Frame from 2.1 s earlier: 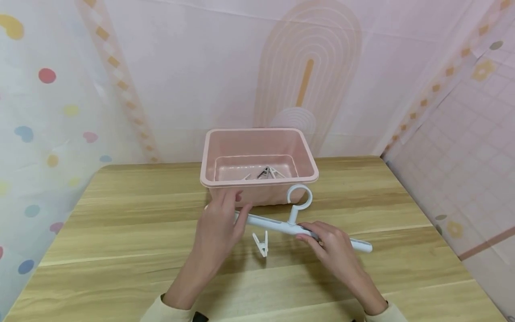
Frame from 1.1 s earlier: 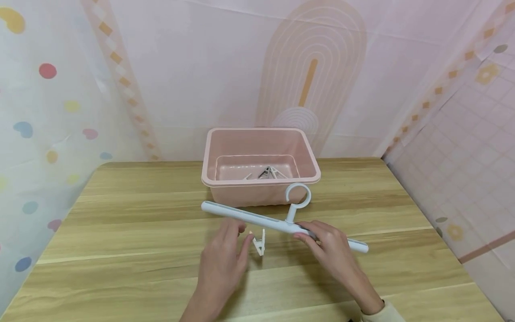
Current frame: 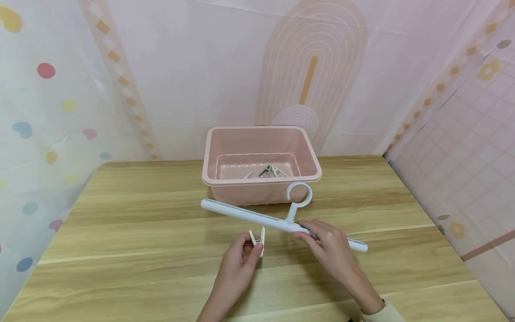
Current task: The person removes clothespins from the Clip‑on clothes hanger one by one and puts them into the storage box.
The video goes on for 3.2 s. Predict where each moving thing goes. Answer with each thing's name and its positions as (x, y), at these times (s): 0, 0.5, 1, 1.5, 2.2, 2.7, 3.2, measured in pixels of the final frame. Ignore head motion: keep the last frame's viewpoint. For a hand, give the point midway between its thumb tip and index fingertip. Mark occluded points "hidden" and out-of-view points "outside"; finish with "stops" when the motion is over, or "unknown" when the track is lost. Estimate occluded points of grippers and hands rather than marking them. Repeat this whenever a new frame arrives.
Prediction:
white plastic clothespin: (258, 241) (249, 232) (250, 230) (250, 231) (254, 241) (252, 241) (247, 215)
left hand: (251, 241) (238, 235) (235, 236) (237, 234) (247, 239) (246, 243) (233, 217)

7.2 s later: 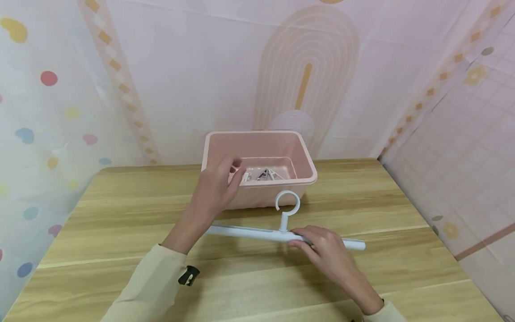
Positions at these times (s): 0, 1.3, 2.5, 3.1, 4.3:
light blue clip-on clothes hanger: (282, 236) (278, 241) (272, 241) (266, 243) (264, 243)
left hand: (232, 168) (213, 210) (210, 212) (209, 214) (212, 219)
right hand: (277, 237) (276, 242) (270, 240) (262, 241) (261, 240)

